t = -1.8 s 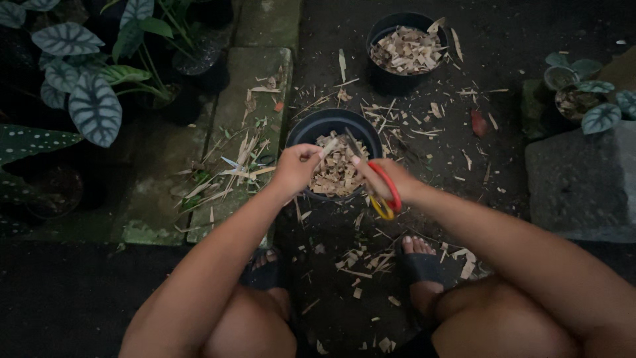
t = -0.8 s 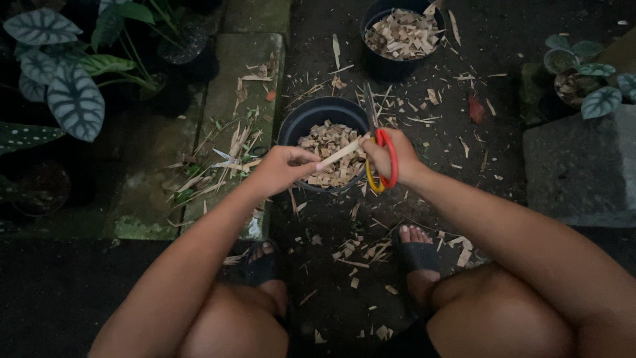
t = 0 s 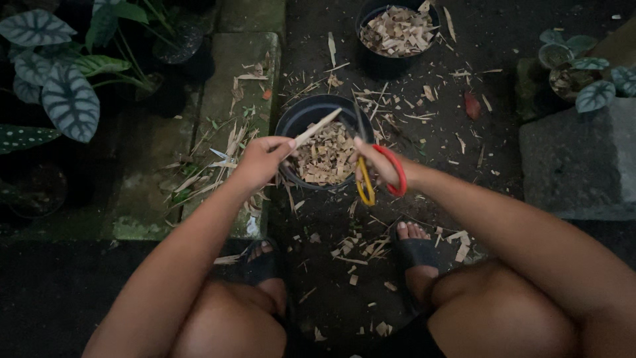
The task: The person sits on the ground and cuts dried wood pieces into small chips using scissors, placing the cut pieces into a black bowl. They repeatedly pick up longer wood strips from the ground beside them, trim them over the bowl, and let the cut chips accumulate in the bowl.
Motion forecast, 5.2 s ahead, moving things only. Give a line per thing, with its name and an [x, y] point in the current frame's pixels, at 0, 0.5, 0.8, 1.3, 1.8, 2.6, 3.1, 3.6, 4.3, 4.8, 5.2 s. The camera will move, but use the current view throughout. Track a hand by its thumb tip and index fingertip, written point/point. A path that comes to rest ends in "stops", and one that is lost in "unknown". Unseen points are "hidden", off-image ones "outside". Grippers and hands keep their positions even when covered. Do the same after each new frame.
red and yellow scissors: [373, 162] [365, 166] [361, 167] [359, 165] [358, 169] [358, 175] [359, 175] [355, 179] [353, 178] [354, 170] [351, 158]
pale dried wood strip: [315, 129] [313, 144] [310, 138] [307, 138] [308, 139] [313, 147] [313, 146] [312, 147] [308, 148] [314, 154] [328, 162]
left hand: [293, 144]/[298, 144] [296, 155]/[299, 156] [291, 149]/[295, 149] [293, 148]/[297, 148] [295, 147]/[299, 149] [303, 153]/[308, 153] [304, 153]/[308, 155] [305, 152]/[309, 153] [306, 148]/[310, 151] [310, 155]/[317, 155] [324, 161]/[328, 161]
right hand: [362, 137]/[354, 164] [349, 142]/[353, 173] [343, 145]/[343, 175] [340, 143]/[339, 173] [337, 146]/[340, 176] [333, 149]/[341, 180] [334, 149]/[339, 179] [331, 156]/[340, 183] [326, 165]/[340, 188] [329, 166]/[343, 175] [333, 162]/[335, 163]

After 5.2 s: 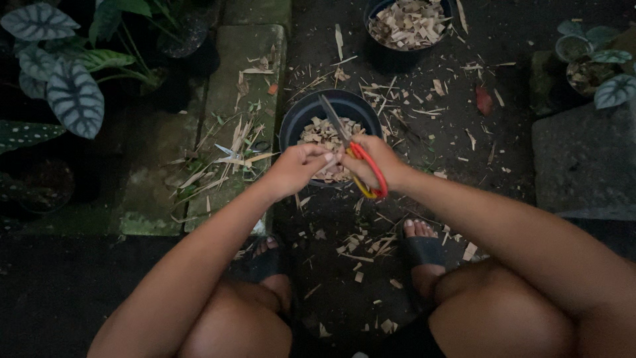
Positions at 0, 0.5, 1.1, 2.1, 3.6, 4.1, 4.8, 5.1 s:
red and yellow scissors: [358, 155] [369, 148] [372, 155] [363, 175] [360, 179] [359, 177] [360, 157] [359, 161]
pale dried wood strip: [334, 158] [338, 154] [328, 143] [319, 144] [317, 147] [318, 148] [337, 156] [328, 145]
left hand: [330, 158]/[335, 157] [325, 164]/[327, 164] [310, 152]/[313, 154] [310, 149]/[313, 153] [312, 150]/[315, 154] [313, 150]/[317, 156] [328, 161]/[330, 161] [318, 150]/[319, 150]
right hand: [339, 158]/[342, 159] [353, 148]/[354, 149] [348, 148]/[355, 160] [337, 155]/[349, 179] [338, 155]/[346, 183] [334, 158]/[344, 183] [343, 158]/[346, 159] [337, 157]/[346, 170]

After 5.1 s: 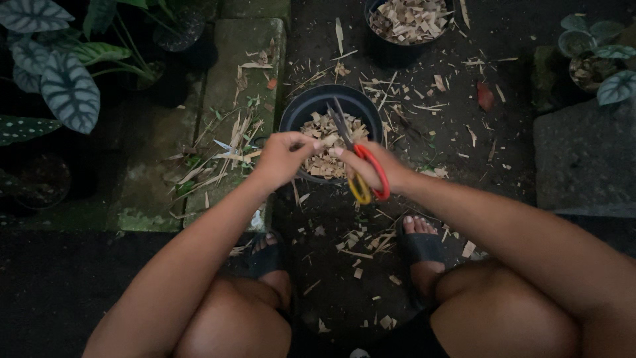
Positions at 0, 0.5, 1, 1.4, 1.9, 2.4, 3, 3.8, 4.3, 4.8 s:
red and yellow scissors: [359, 157] [357, 171] [357, 173] [359, 175] [377, 162] [371, 181] [372, 181] [367, 173] [368, 181] [364, 173]
brownish dried strip: hidden hidden hidden hidden hidden [248, 186] [260, 178] [319, 129] [311, 123] [323, 150]
left hand: [318, 146]/[318, 146] [312, 143]/[312, 142] [314, 143]/[315, 144] [316, 148]/[316, 150] [275, 146]/[270, 143] [256, 192]/[230, 185] [244, 179]/[231, 182] [312, 142]/[310, 139] [307, 137]/[308, 138] [319, 146]/[319, 144]
right hand: [337, 153]/[346, 167] [331, 160]/[349, 179] [330, 162]/[349, 184] [332, 162]/[349, 185] [351, 144]/[371, 169] [342, 170]/[365, 175] [344, 167]/[366, 181] [343, 156]/[353, 176] [342, 171]/[357, 191] [346, 155]/[348, 181]

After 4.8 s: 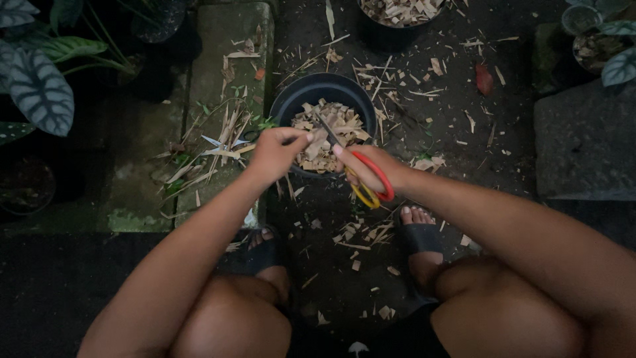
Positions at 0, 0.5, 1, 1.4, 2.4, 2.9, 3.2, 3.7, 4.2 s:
red and yellow scissors: [359, 165] [364, 163] [352, 165] [355, 170] [353, 176] [358, 172] [376, 159] [386, 171] [375, 168]
brownish dried strip: [316, 142] [305, 137] [294, 131] [320, 142] [315, 143] [307, 128] [302, 129] [299, 133] [324, 121]
left hand: [311, 138]/[312, 136] [193, 140]/[184, 143] [289, 135]/[284, 131] [318, 144]/[311, 128] [310, 143]/[310, 141] [305, 135]/[305, 129] [300, 141]/[300, 124] [311, 164]/[304, 159] [320, 135]/[320, 126]
right hand: [340, 147]/[343, 174] [347, 141]/[348, 169] [330, 151]/[345, 173] [331, 155]/[348, 173] [324, 159]/[342, 178] [335, 149]/[344, 176] [353, 144]/[373, 169] [354, 163]/[389, 173] [349, 147]/[365, 177]

